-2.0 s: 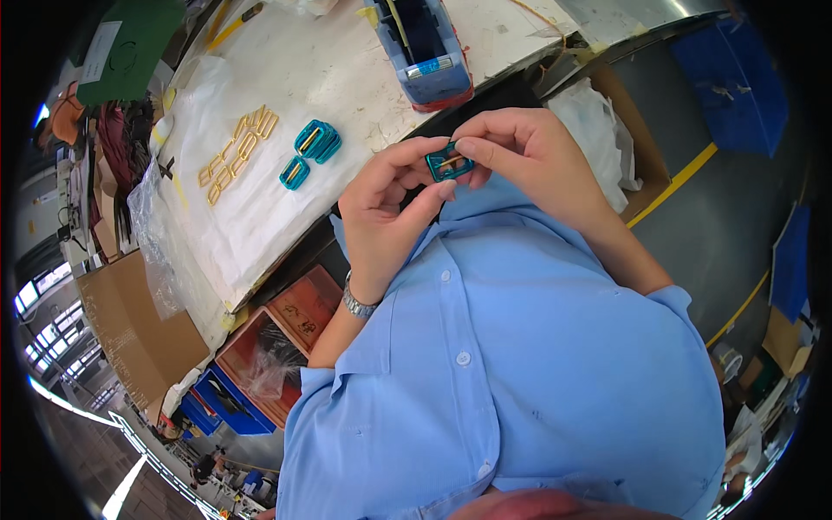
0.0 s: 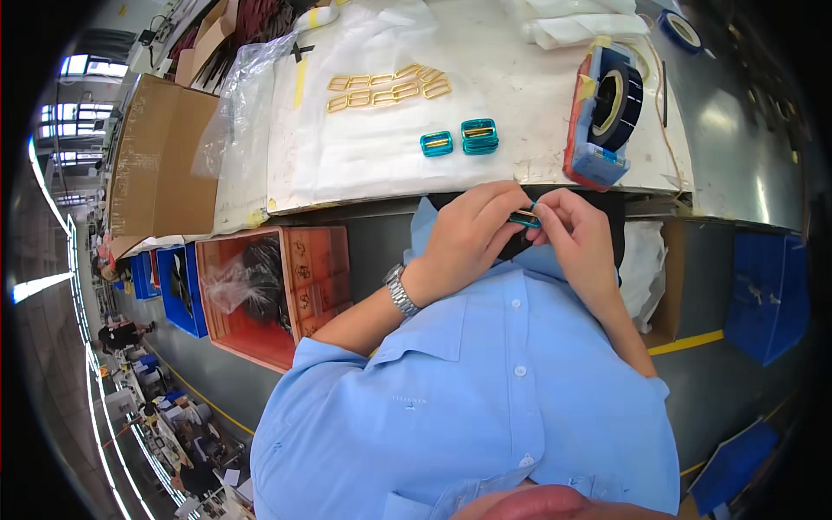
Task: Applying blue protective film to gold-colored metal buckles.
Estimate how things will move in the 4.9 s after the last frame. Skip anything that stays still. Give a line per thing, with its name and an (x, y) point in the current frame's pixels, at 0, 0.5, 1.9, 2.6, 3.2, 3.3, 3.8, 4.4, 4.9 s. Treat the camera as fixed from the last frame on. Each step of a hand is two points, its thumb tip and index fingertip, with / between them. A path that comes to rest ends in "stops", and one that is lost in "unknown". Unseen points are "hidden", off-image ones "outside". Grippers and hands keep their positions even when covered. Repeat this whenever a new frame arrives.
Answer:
gold buckle wrapped in blue film: (524, 220) (435, 143) stops
gold metal buckle: (338, 104) (338, 104) (338, 104) (338, 104) (338, 104) (338, 104) (338, 104) (339, 104) (466, 108)
left hand: (517, 228)/(522, 211) (428, 158)/(428, 130) (507, 255)/(529, 242) (455, 222)/(449, 200) (524, 252)/(534, 240) (500, 260)/(514, 248) (334, 111)/(332, 114) (334, 112)/(332, 111) (453, 115)/(457, 112)
right hand: (537, 207)/(535, 213) (495, 199)/(494, 174) (421, 267)/(423, 214) (434, 264)/(407, 210) (441, 260)/(414, 215) (447, 252)/(430, 213) (518, 222)/(505, 216) (526, 219)/(511, 212) (612, 218)/(602, 223)

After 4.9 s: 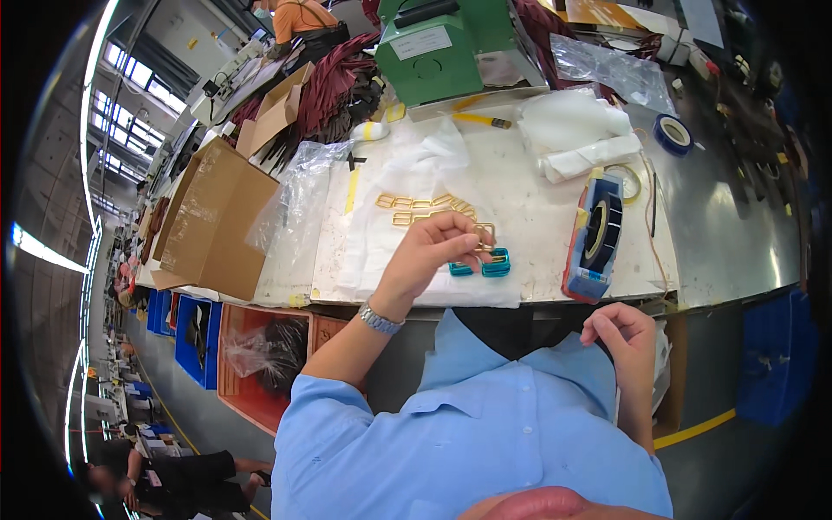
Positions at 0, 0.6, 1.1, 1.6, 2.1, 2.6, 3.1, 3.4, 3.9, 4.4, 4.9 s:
gold metal buckle: (482, 237) (606, 241) (633, 228) (605, 308) (596, 321) (593, 318) (596, 309) (599, 304) (601, 303) (598, 316) (590, 308)
left hand: (473, 240)/(477, 237) (562, 236)/(570, 233) (612, 233)/(617, 223) (563, 302)/(562, 300) (562, 330)/(567, 320) (559, 326)/(557, 318) (562, 311)/(560, 308) (569, 298)/(562, 300) (571, 281)/(559, 296) (568, 299)/(551, 308) (549, 288)/(553, 306)
right hand: (595, 319)/(588, 324) (606, 270)/(610, 263) (586, 269)/(595, 266) (582, 328)/(580, 328) (576, 334)/(571, 316) (568, 338)/(579, 298) (562, 329)/(568, 303) (562, 320)/(580, 288) (558, 313)/(577, 285) (558, 319)/(573, 299) (560, 314)/(569, 297)

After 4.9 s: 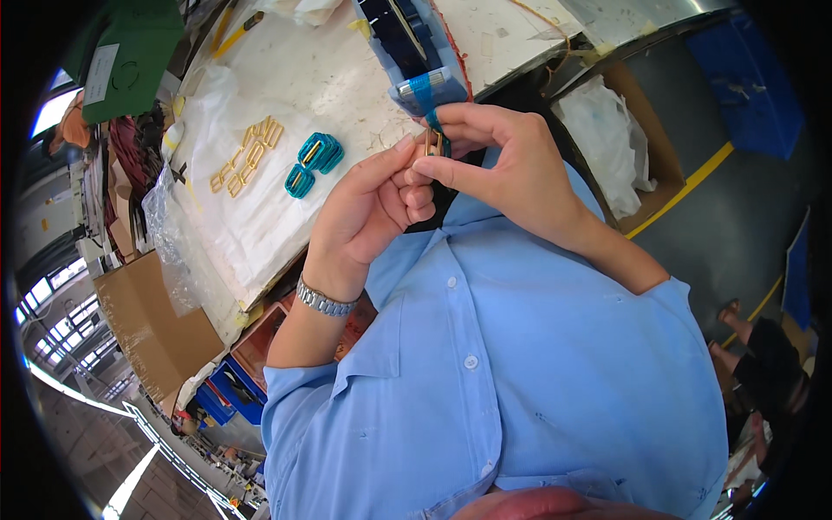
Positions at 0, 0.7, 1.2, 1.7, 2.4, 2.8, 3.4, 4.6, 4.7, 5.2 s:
gold metal buckle: (435, 143) (441, 136) (438, 131) (436, 144) (434, 128) (440, 141) (451, 168) (477, 161) (465, 165) (432, 176)
left hand: (399, 138)/(420, 155) (425, 132)/(436, 157) (447, 164)/(437, 152) (446, 158)/(439, 163) (418, 111)/(421, 135) (430, 120)/(426, 152) (436, 164)/(434, 168) (459, 159)/(461, 134) (451, 165)/(452, 134) (447, 187)/(445, 167)
right hand: (423, 165)/(429, 131) (434, 158)/(432, 132) (430, 146)/(437, 133) (436, 129)/(442, 161) (428, 158)/(416, 124) (433, 172)/(434, 156) (442, 191)/(440, 148) (480, 142)/(478, 161) (473, 148)/(471, 166) (447, 168)/(455, 180)

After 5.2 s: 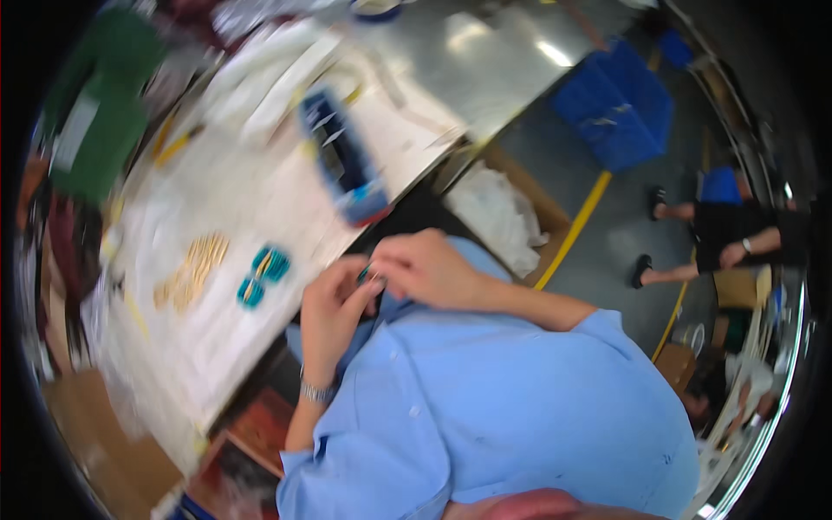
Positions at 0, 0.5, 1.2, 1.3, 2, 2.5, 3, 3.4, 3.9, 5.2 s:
gold metal buckle: (368, 276) (325, 308) (244, 290) stops
gold metal buckle: (217, 248) (217, 248) (217, 248) (217, 248) (216, 242) (367, 177) (307, 145) (373, 263) (380, 273) (376, 255)
strip of blue film: hidden hidden hidden hidden hidden hidden (350, 208) (376, 239) (373, 242) (369, 227)
left hand: (379, 284)/(373, 268) (337, 321)/(315, 295) (252, 304)/(237, 283) (241, 300)/(227, 278) (215, 255)/(212, 250) (345, 181)/(344, 174) (282, 145)/(292, 139) (373, 285)/(365, 275) (384, 292)/(375, 287) (370, 261)/(369, 264)
right hand: (378, 267)/(385, 276) (326, 286)/(336, 300) (340, 313)/(331, 316) (345, 312)/(334, 315) (362, 189)/(369, 171) (356, 192)/(374, 182) (357, 203)/(366, 201) (399, 275)/(395, 281) (403, 291)/(379, 267) (394, 287)/(372, 230)

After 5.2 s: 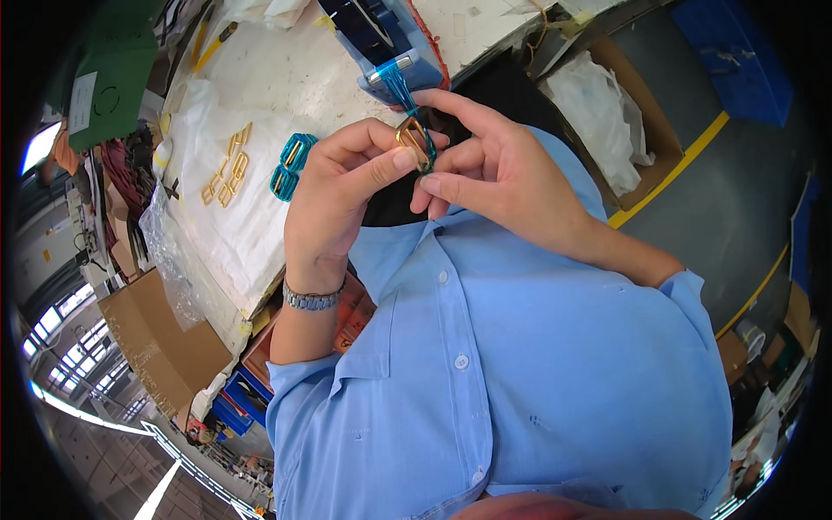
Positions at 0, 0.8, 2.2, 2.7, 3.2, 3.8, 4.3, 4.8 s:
gold metal buckle: (415, 143) (413, 147) (415, 153) (421, 162) (425, 154) (440, 152) (449, 146) (443, 143)
strip of blue film: (411, 107) (411, 114) (417, 121) (413, 122) (412, 122) (424, 127) (426, 122) (422, 120)
left hand: (409, 150)/(410, 153) (409, 153)/(411, 152) (418, 175)/(414, 160) (429, 186)/(418, 175) (435, 183)/(427, 175) (417, 174)/(426, 160) (434, 179)/(436, 157) (435, 173)/(433, 156)
right hand: (434, 186)/(420, 111) (439, 173)/(436, 116) (443, 179)/(425, 156) (443, 176)/(417, 160) (430, 172)/(415, 163) (454, 151)/(433, 167) (463, 128)/(442, 162) (457, 125)/(434, 158)

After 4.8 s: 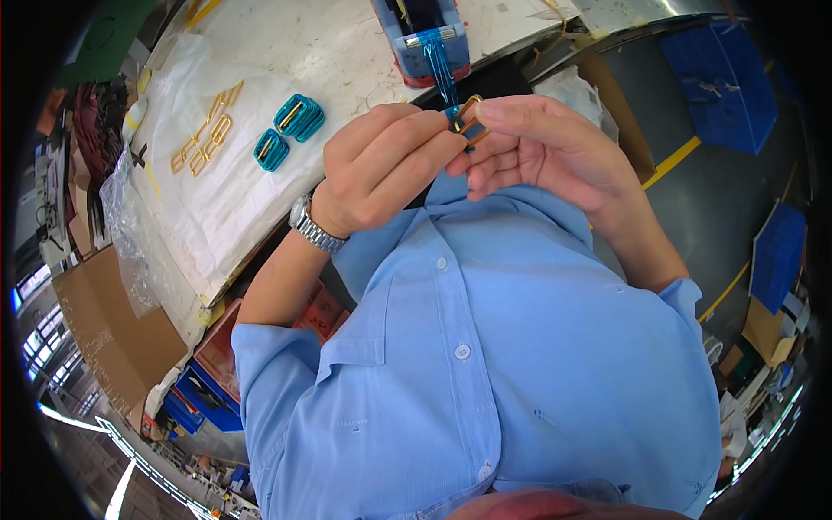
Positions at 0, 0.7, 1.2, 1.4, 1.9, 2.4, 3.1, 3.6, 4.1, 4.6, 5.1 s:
gold metal buckle: (469, 120) (472, 120) (460, 114) (459, 117) (467, 113) (467, 109) (453, 115) (442, 152) (437, 95) (445, 91) hidden
strip of blue film: (449, 94) (448, 98) (440, 93) (440, 95) (446, 97) (444, 92) (444, 86) (440, 87) (574, 111) (610, 123) hidden
left hand: (446, 152)/(454, 131) (448, 141)/(450, 126) (441, 137)/(439, 123) (439, 138)/(438, 125) (439, 136)/(437, 127) (452, 139)/(447, 124) (452, 141)/(442, 127) (421, 151)/(415, 152) (422, 110)/(417, 105) (428, 114)/(422, 109) (455, 101)/(438, 101)
right hand: (493, 103)/(454, 134) (495, 95)/(459, 133) (482, 111)/(448, 134) (459, 164)/(436, 146) (453, 153)/(445, 87) (452, 147)/(428, 121) (448, 145)/(440, 115) (452, 78)/(415, 85) (448, 82)/(438, 90) (606, 142)/(604, 121) (602, 114)/(601, 109)

